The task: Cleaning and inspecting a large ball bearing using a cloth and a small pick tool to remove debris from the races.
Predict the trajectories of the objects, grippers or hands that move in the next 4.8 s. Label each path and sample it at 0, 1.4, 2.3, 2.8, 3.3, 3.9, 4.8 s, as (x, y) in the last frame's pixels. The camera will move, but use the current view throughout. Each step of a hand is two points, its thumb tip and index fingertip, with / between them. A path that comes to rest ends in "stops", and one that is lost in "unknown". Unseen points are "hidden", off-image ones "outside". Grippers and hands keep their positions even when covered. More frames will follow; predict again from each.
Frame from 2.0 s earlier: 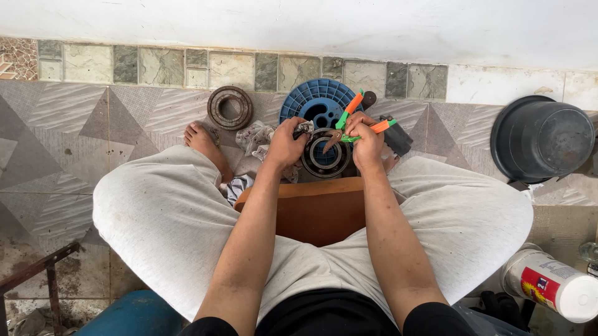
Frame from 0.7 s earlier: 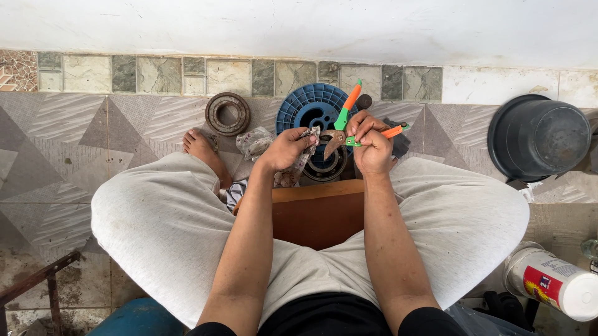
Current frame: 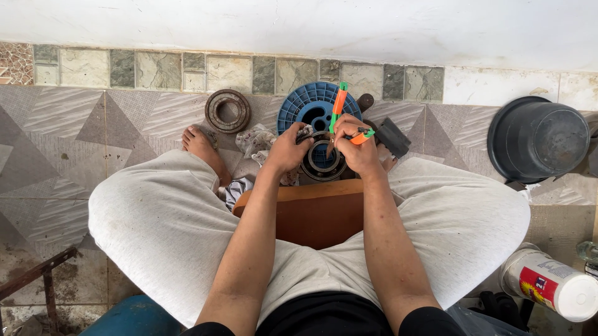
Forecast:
dirty white cloth: (301, 136) (299, 139) (301, 149) (297, 137) (269, 154) (269, 154) (298, 156)
left hand: (310, 139)/(304, 125) (311, 145)/(301, 124) (311, 128)/(313, 128) (303, 136)/(303, 131) (317, 153)/(307, 130) (317, 151)/(307, 130) (308, 132)/(312, 123)
right hand: (337, 142)/(338, 147) (367, 143)/(367, 141) (325, 130)/(323, 120) (337, 130)/(337, 120) (324, 135)/(321, 124) (326, 135)/(328, 126) (328, 133)/(326, 121)

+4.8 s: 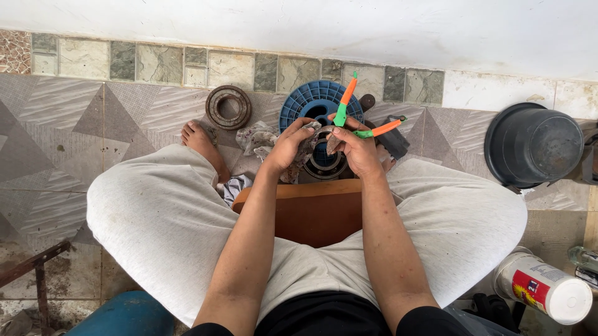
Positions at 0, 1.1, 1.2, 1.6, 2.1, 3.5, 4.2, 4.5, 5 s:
green and orange pruning shears: (348, 126) (375, 118) (377, 118) (354, 131) (349, 134) (358, 124) (358, 125) (350, 129) (337, 130)
dirty white cloth: (301, 152) (271, 148) (271, 148) (271, 148) (271, 148) (304, 153) (300, 164) stops
large steel ball bearing: (325, 155) (330, 143) (332, 143) stops
left hand: (313, 127)/(316, 119) (319, 142)/(304, 133) (325, 145)/(302, 142) (326, 150)/(306, 144) (321, 153)/(305, 144) (317, 127)/(320, 113) (303, 133)/(307, 131) stops
right hand: (332, 129)/(329, 117) (361, 124)/(364, 117) (362, 120)/(364, 113) (339, 126)/(340, 121) (335, 129)/(337, 123) (374, 115)/(343, 107) (422, 126)/(339, 94) (410, 120)/(331, 100) (378, 114)/(330, 101)

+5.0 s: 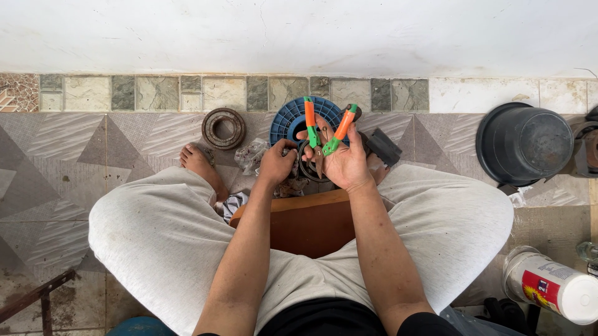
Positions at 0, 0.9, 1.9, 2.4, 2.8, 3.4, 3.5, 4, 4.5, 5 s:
green and orange pruning shears: (321, 143) (321, 133) (338, 151) (342, 150) (342, 143) (346, 137) (344, 139) (341, 135) (336, 133) (336, 137)
right hand: (357, 124)/(313, 116) (369, 125)/(333, 101) (387, 123)/(337, 118) (394, 124)/(342, 115) (392, 122)/(343, 105) (339, 133)/(345, 115) (339, 133)/(346, 115) (331, 131)/(345, 114) (322, 133)/(345, 119) (322, 139)/(329, 134)

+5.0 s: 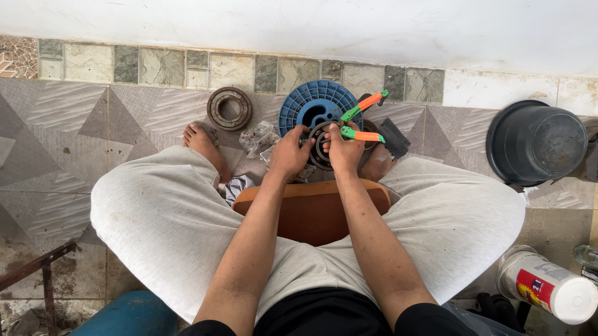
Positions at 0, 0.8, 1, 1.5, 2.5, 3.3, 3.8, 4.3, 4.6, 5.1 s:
green and orange pruning shears: (348, 125) (346, 122) (346, 123) (344, 123) (365, 118) (341, 127) (345, 124) (344, 123) (343, 122) (339, 122)
dirty white cloth: (301, 172) (301, 173) (301, 174) (298, 161) (300, 151) (302, 139) stops
left hand: (312, 138)/(309, 132) (311, 137)/(309, 132) (311, 137)/(309, 132) (293, 134)/(299, 124) (301, 129)/(304, 125) (312, 141)/(305, 137) (312, 139)/(305, 136) (312, 140)/(304, 137) (312, 140)/(304, 136) (314, 128)/(315, 132)
right hand: (333, 126)/(341, 121) (331, 126)/(335, 119) (331, 127)/(334, 118) (329, 130)/(331, 117) (350, 124)/(355, 113) (330, 129)/(339, 121) (330, 126)/(335, 124) (330, 126)/(336, 120) (328, 126)/(333, 115) (324, 129)/(327, 116)

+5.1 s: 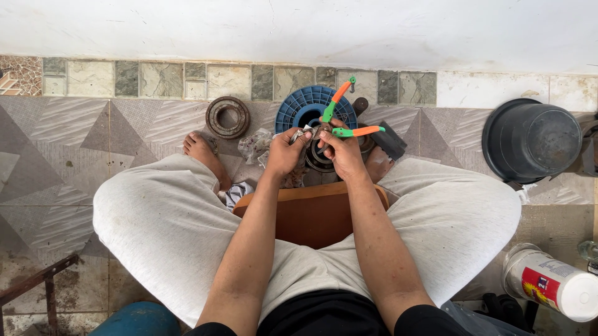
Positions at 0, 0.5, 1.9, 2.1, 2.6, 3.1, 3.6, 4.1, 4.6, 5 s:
green and orange pruning shears: (334, 124) (344, 131) (343, 127) (340, 127) (338, 128) (331, 127) (354, 122) (340, 126) (349, 130) (362, 119)
dirty white cloth: (300, 140) (298, 140) (298, 141) (298, 140) (298, 141) (295, 152) (292, 156) (276, 148) (276, 147) (293, 152)
left hand: (310, 131)/(310, 135) (309, 141)/(299, 131) (307, 142)/(300, 132) (308, 142)/(301, 133) (308, 141)/(302, 133) (294, 119)/(300, 121) (295, 128)/(298, 121) (309, 153)/(305, 127) (311, 150)/(304, 123) (235, 139)/(300, 106)
right hand: (319, 132)/(322, 119) (328, 133)/(336, 130) (328, 129)/(336, 122) (324, 131)/(333, 124) (322, 133)/(328, 123) (315, 137)/(318, 122) (337, 128)/(343, 120) (324, 129)/(330, 125) (333, 129)/(342, 126) (349, 118)/(358, 113)

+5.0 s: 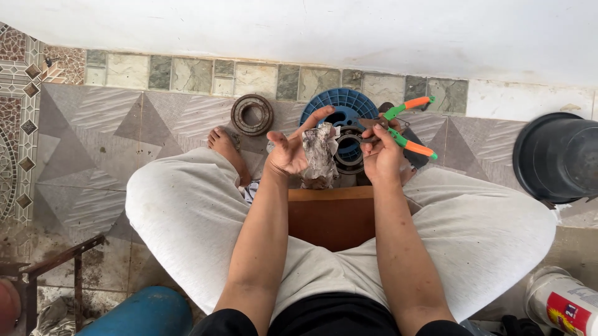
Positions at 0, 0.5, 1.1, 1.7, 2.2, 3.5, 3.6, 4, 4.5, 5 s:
green and orange pruning shears: (391, 126) (367, 130) (399, 124) (362, 129) (358, 116) (357, 116) (365, 113) (369, 124) (400, 132) (389, 133)
dirty white cloth: (320, 154) (331, 148) (316, 143) (327, 151) (327, 142) (328, 140) (325, 141) (335, 156) (329, 148) (328, 145)
left hand: (264, 137)/(329, 110) (337, 132)/(333, 105) (309, 124)/(312, 130) (330, 129)/(328, 147) (327, 131)/(322, 148) (327, 133)/(320, 146) (317, 126)/(320, 144) (346, 134)/(345, 146) (348, 151)/(321, 139) (345, 153)/(322, 139)
right hand: (378, 124)/(387, 119) (350, 135)/(361, 123) (380, 128)/(388, 119) (356, 134)/(364, 122) (349, 130)/(354, 116) (348, 128)/(354, 115) (355, 125)/(361, 112) (355, 137)/(365, 122) (386, 140)/(396, 130) (383, 136)/(386, 127)

